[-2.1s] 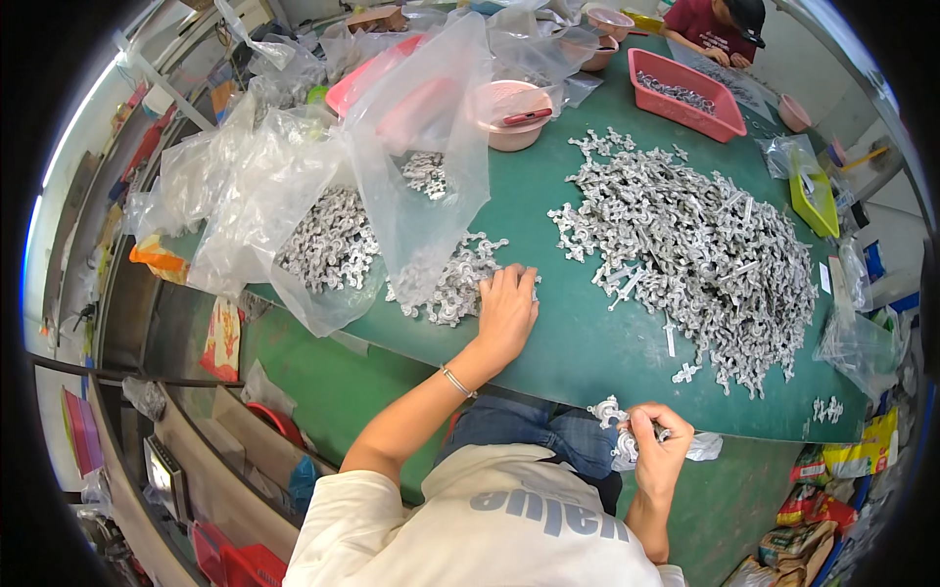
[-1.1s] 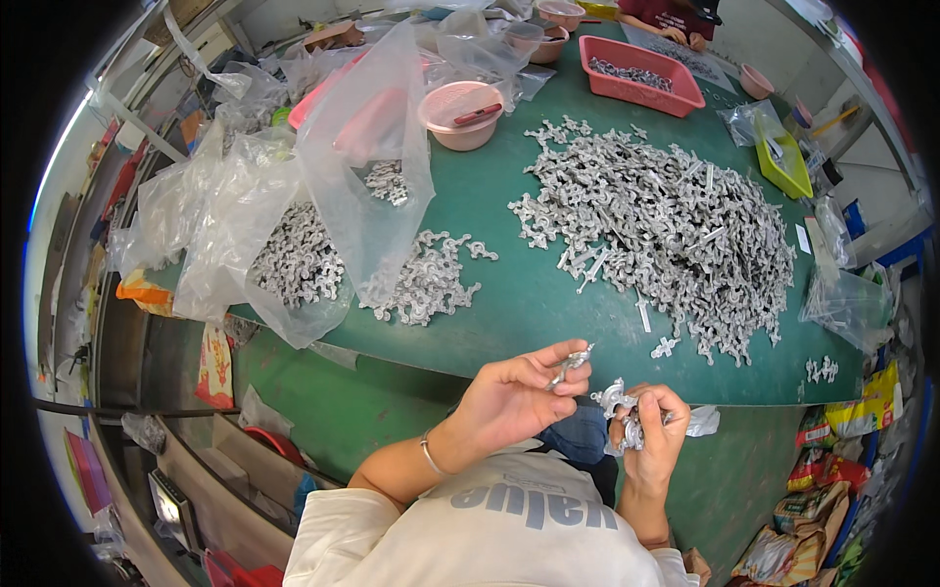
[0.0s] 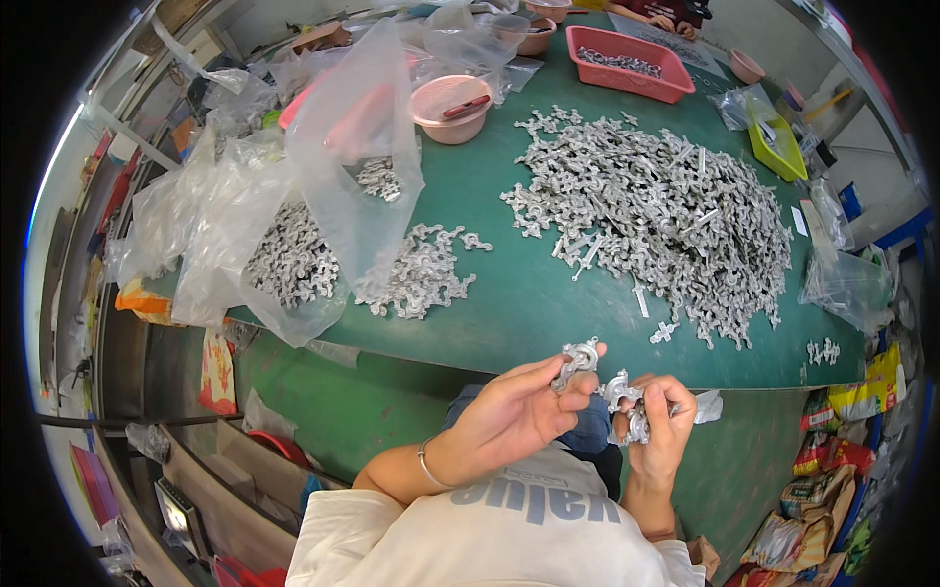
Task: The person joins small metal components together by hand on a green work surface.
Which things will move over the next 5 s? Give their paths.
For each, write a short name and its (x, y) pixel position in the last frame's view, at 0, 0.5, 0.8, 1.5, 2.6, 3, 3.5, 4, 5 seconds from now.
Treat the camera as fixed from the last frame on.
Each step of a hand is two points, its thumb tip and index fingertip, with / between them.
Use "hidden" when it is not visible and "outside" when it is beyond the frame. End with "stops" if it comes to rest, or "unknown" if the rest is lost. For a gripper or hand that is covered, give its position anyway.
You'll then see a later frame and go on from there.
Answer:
bunch of small metal pieces: (637, 424) (632, 446) (634, 453) (640, 454) (639, 454) (637, 458) (631, 458) (633, 451) (637, 436)
silver metal cross: (577, 361) (573, 369) (588, 378) (593, 379) (590, 378) (587, 381) (579, 380) (577, 374) (569, 359)
silver metal cross: (618, 390) (607, 409) (609, 415) (611, 414) (609, 416) (608, 420) (605, 419) (606, 413) (608, 396)
left hand: (557, 353)/(594, 352) (566, 381)/(584, 348) (591, 408)/(601, 355) (591, 400)/(608, 360) (590, 400)/(607, 359) (587, 411)/(603, 360) (588, 411)/(596, 359) (588, 403)/(594, 357) (583, 390)/(583, 337)
right hand: (651, 386)/(636, 392) (639, 411)/(634, 416) (636, 418)/(632, 425) (650, 416)/(632, 426) (651, 415)/(632, 428) (643, 425)/(628, 427) (628, 427)/(626, 426) (619, 429)/(633, 419) (622, 412)/(633, 397)

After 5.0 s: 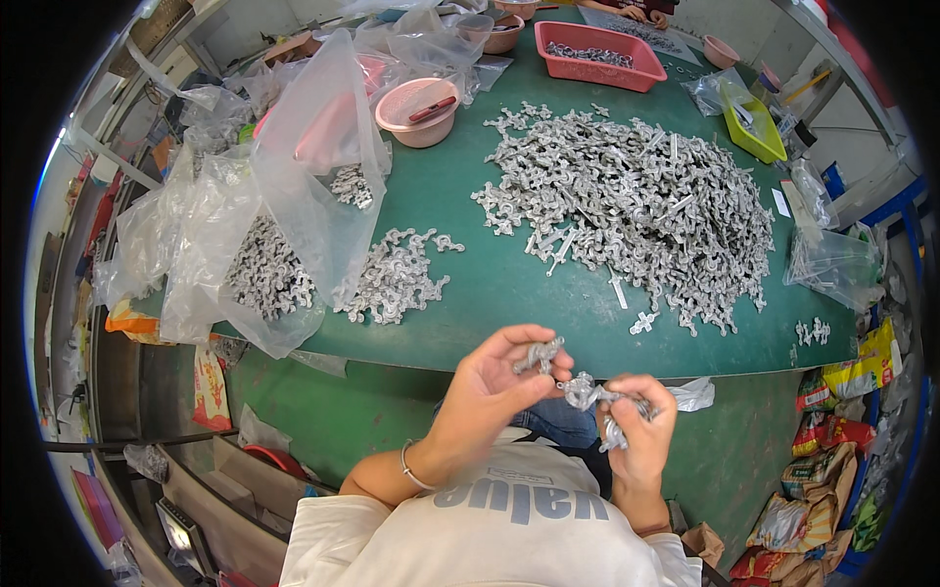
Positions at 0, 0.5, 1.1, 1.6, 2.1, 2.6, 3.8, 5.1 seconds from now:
bunch of small metal pieces: (617, 430) (606, 406) (593, 424) (592, 433) (594, 449) (600, 461) (611, 464) (578, 380)
silver metal cross: (539, 355) (404, 267) hidden hidden hidden hidden hidden hidden
silver metal cross: (583, 390) (582, 359) (560, 369) (562, 374) (568, 392) (573, 404) (583, 406) (508, 333)
left hand: (555, 386)/(553, 332) (426, 286)/(431, 266) (557, 381)/(569, 363) (560, 380)/(569, 372) (560, 395)/(570, 383) (567, 408)/(570, 385) (572, 404)/(583, 386) (508, 335)/(506, 324)
right hand: (600, 407)/(611, 390) (619, 358)/(611, 372) (595, 386)/(589, 391) (587, 400)/(583, 398) (580, 423)/(584, 416) (591, 433)/(595, 425) (610, 432)/(602, 424) (585, 346)/(575, 349)

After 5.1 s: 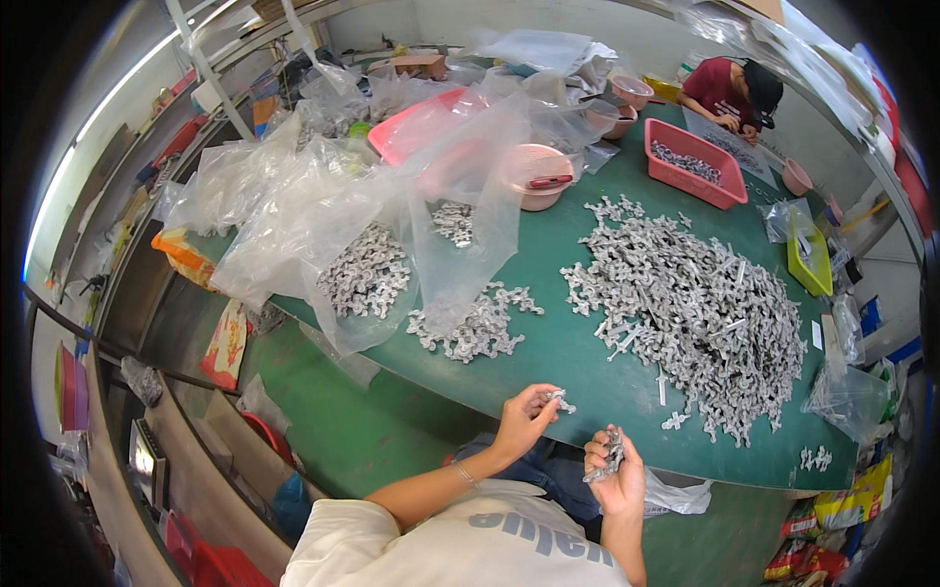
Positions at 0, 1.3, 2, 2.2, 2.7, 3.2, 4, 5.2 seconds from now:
bunch of small metal pieces: (608, 456) (632, 477) hidden hidden hidden hidden hidden hidden
silver metal cross: (558, 401) (555, 400) (543, 396) (588, 401) (715, 479) (709, 489) (699, 442) (812, 367)
left hand: (557, 403)/(558, 392) (537, 394)/(537, 384) (530, 391)/(526, 385) (568, 397)/(567, 387) (664, 477)/(675, 456) (659, 482)/(670, 464) (614, 439)/(624, 420) (599, 419)/(606, 416)
right hand: (622, 429)/(614, 430) (647, 468)/(646, 466) (671, 489)/(665, 484) (682, 496)/(677, 492) (665, 507)/(689, 485) (658, 503)/(678, 493) (681, 455)/(682, 450) (804, 370)/(807, 366)

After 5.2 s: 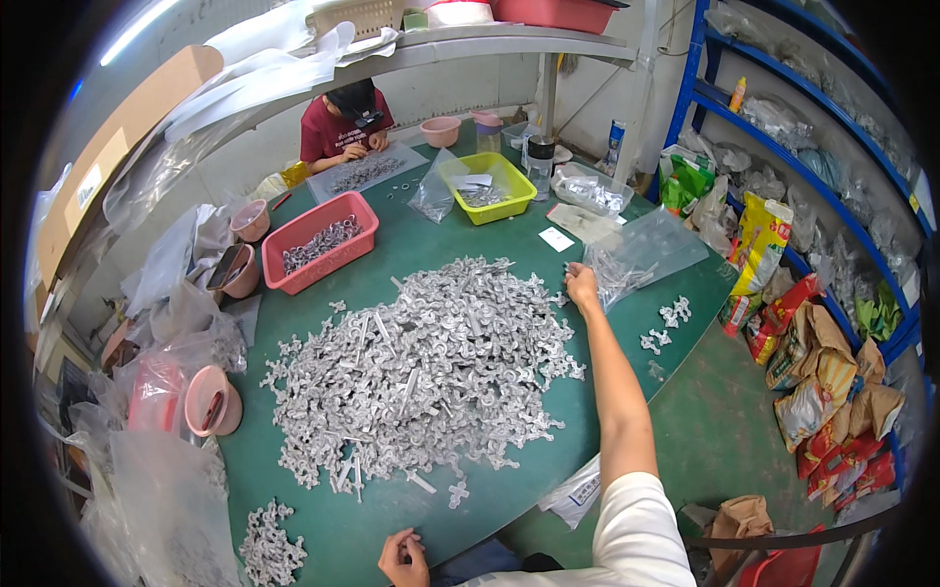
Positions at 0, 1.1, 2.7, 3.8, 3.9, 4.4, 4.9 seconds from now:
silver metal cross: hidden hidden hidden hidden hidden (400, 466) (377, 565)
left hand: (409, 539)/(411, 532) (413, 541)/(413, 533) (402, 549)/(391, 532) (399, 566)/(383, 548) (393, 565)/(376, 545) (387, 562)/(371, 543) (380, 584)/(357, 560)
right hand: (568, 274)/(568, 268) (595, 330)/(610, 310) (429, 498)/(418, 493) (407, 498)/(409, 494) (404, 490)/(406, 486) (402, 478)/(398, 465) (397, 569)/(393, 560)

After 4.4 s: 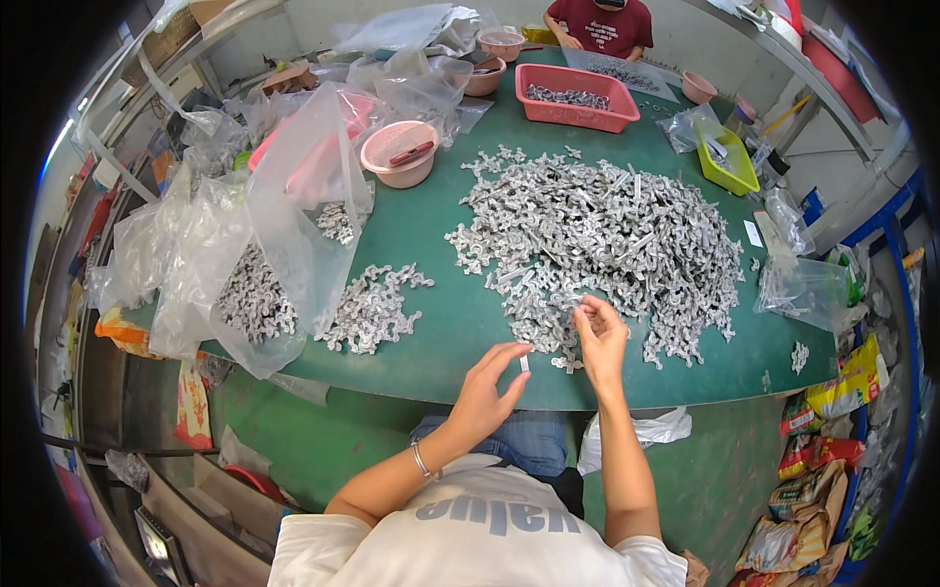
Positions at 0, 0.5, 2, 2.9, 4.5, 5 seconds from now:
silver metal cross: (582, 302) (547, 365) (554, 416) (379, 311) hidden hidden
silver metal cross: hidden hidden hidden (561, 322) (554, 408) (555, 415)
left hand: (525, 375)/(529, 348) (532, 387)/(538, 348) (529, 414)/(534, 412) (404, 330)/(407, 321) (523, 419)/(534, 399) (525, 427)/(536, 407)
right hand: (576, 313)/(579, 300) (562, 380)/(565, 369) (580, 417)/(575, 413) (555, 333)/(561, 318) (564, 415)/(572, 396) (566, 421)/(572, 405)

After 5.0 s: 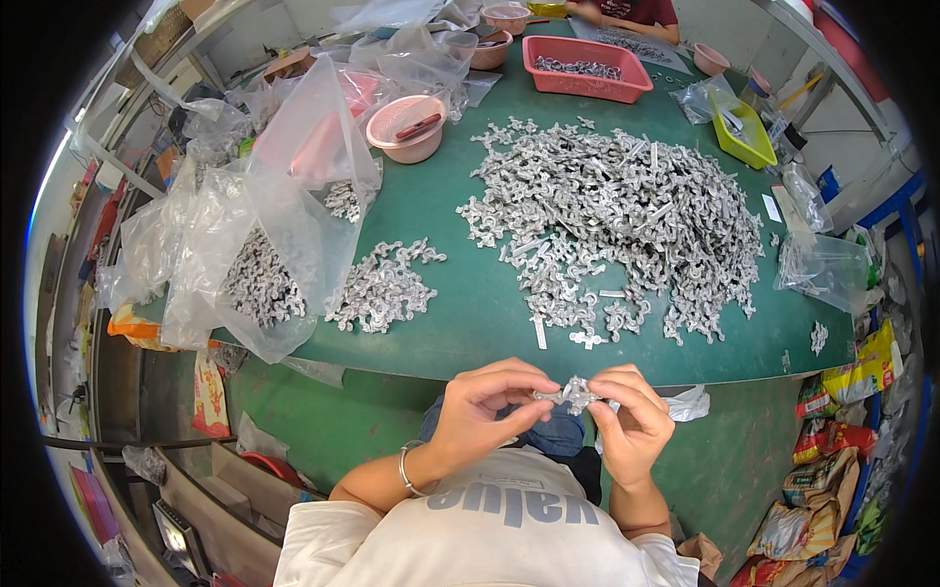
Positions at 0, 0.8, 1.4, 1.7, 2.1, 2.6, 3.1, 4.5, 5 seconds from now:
silver metal cross: (574, 395) (572, 400) (558, 383) (380, 294) hidden hidden hidden hidden hidden
silver metal cross: hidden hidden hidden (600, 319) (589, 316) (592, 316) (584, 312) (569, 374) (498, 329)
left hand: (543, 408)/(554, 386) (539, 403)/(550, 397) (519, 373)/(528, 379) (403, 299)/(399, 292) (428, 306)/(424, 292) (475, 320)/(475, 306) (493, 330)/(493, 315) (546, 382)/(557, 359) (493, 334)/(494, 311)
right hand: (585, 402)/(592, 384) (587, 400)/(589, 393) (597, 373)/(587, 373) (599, 330)/(606, 314) (596, 318)/(599, 313) (592, 320)/(597, 312) (589, 322)/(591, 311) (583, 393)/(592, 369) (579, 353)/(583, 337)

